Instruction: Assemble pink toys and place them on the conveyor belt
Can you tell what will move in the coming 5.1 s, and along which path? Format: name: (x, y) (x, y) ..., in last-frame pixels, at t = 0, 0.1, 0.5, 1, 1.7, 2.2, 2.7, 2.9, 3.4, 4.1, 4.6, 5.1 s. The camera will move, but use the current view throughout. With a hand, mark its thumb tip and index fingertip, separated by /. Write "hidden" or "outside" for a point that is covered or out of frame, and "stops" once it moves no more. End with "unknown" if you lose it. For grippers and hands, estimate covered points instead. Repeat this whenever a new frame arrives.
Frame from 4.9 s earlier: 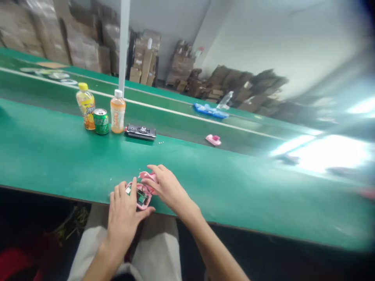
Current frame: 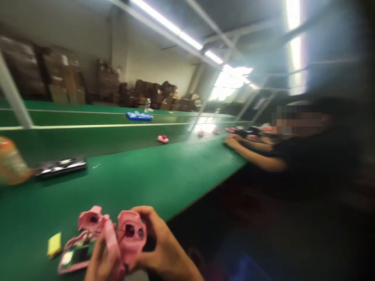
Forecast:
pink toy camera: (125, 240) (114, 246) outside hidden outside hidden outside stops
small yellow and silver battery: (54, 244) (54, 244) (54, 244) (54, 244) (54, 244) (54, 244) (54, 244) (54, 244) (51, 245) (57, 245) (47, 247) (73, 264)
right hand: (121, 276)/(127, 216) (117, 275)/(121, 219) outside outside outside unknown

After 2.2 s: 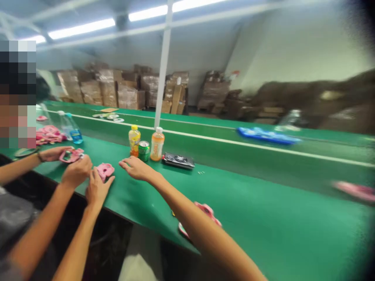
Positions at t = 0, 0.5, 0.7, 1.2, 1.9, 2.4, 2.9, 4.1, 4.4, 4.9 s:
pink toy camera: (104, 171) (127, 180) stops
small yellow and silver battery: (172, 213) (172, 213) (172, 213) (171, 211) (174, 215) (167, 210) (183, 238) (190, 246) (189, 246) (189, 241)
left hand: (107, 175)/(99, 169) (132, 189)/(129, 180) (173, 219)/(176, 203) (183, 213)/(178, 205) (182, 206)/(182, 206) (175, 205)/(171, 201) (191, 235)/(194, 223) (190, 230)/(190, 225) (180, 234)/(191, 227) (183, 238)/(195, 229)
right hand: (118, 166)/(120, 172) (258, 253)/(247, 253) (227, 227)/(220, 215) (188, 212)/(182, 213) (186, 207)/(181, 213) unknown

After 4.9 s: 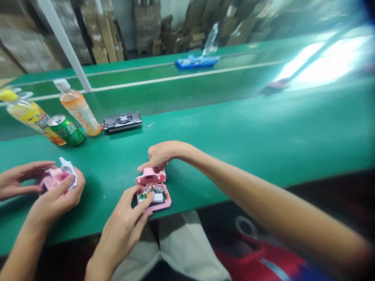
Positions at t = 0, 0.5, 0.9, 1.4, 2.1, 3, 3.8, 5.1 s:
pink toy camera: (153, 191) (117, 203) hidden hidden (107, 206) hidden (195, 110) (195, 110)
pink toy camera: (56, 180) (56, 180) (56, 180) (56, 180) (56, 180) (56, 180) (93, 193) (143, 193)
small yellow and silver battery: (155, 197) (126, 188) hidden hidden hidden hidden hidden hidden
left hand: (145, 209)/(154, 192) (105, 188)/(110, 169) (103, 180)/(113, 158) (103, 171)/(114, 156) (118, 171)/(121, 164) (58, 196)/(29, 178) (83, 196)/(88, 174) (144, 215)/(131, 176)
right hand: (139, 172)/(164, 172) (140, 171)/(139, 173) (127, 180)/(121, 174) (129, 179)/(128, 168) (142, 178)/(150, 170) unknown

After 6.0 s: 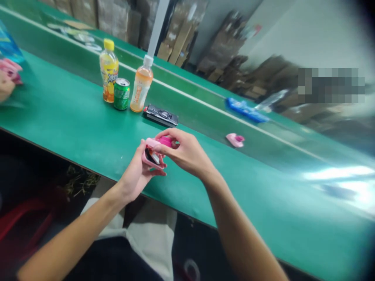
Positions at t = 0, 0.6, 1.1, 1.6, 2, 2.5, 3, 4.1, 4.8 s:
pink toy camera: (156, 152) (151, 146) (132, 177) (153, 183) (150, 167) (151, 160) (148, 166) (149, 168) (168, 170)
left hand: (145, 139)/(160, 148) (135, 131)/(160, 135) (120, 194)/(155, 155) (134, 156)/(153, 161) (122, 143)/(146, 156) (136, 149)/(139, 153) (130, 153)/(139, 160) (128, 151)/(142, 159) (147, 181)/(152, 165)
right hand: (150, 142)/(155, 142) (147, 142)/(154, 138) (143, 194)/(140, 188) (139, 195)/(156, 168) (138, 177)/(150, 164) (146, 168)/(150, 162) (145, 179)/(153, 164) (144, 183)/(152, 166) (166, 181)/(166, 172)

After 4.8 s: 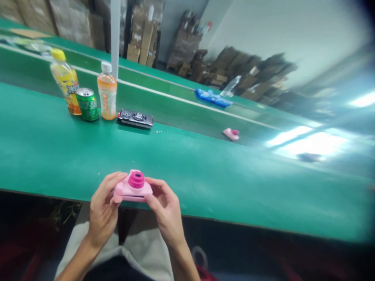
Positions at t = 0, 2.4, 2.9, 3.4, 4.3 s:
pink toy camera: (133, 187) (237, 148) (232, 140) (225, 131) (225, 131)
pink toy camera: hidden hidden outside (74, 146) (151, 180)
small yellow and silver battery: hidden hidden (14, 119) (14, 119) (128, 176)
right hand: (144, 192)/(143, 181) (237, 144)/(239, 149) unknown

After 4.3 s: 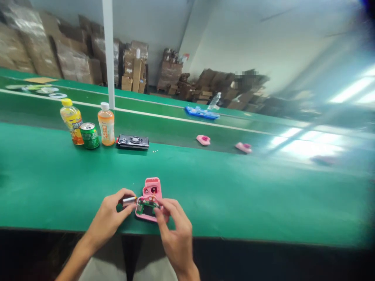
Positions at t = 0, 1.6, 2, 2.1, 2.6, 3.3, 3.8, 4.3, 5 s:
pink toy camera: (150, 201) (153, 204) (153, 204) (153, 204) (153, 202) (153, 206) (150, 211) (152, 208) (141, 201)
small yellow and silver battery: (129, 200) (132, 200) (152, 217) (151, 219) (152, 216) (152, 216) (155, 218) (157, 217) (141, 208)
left hand: (136, 203)/(136, 200) (134, 199)/(132, 193) (151, 219)/(155, 202) (152, 222)/(156, 203) (151, 225)/(153, 203) (142, 214)/(148, 210) (140, 229)/(150, 211) (144, 225)/(154, 213) (130, 215)/(133, 194)

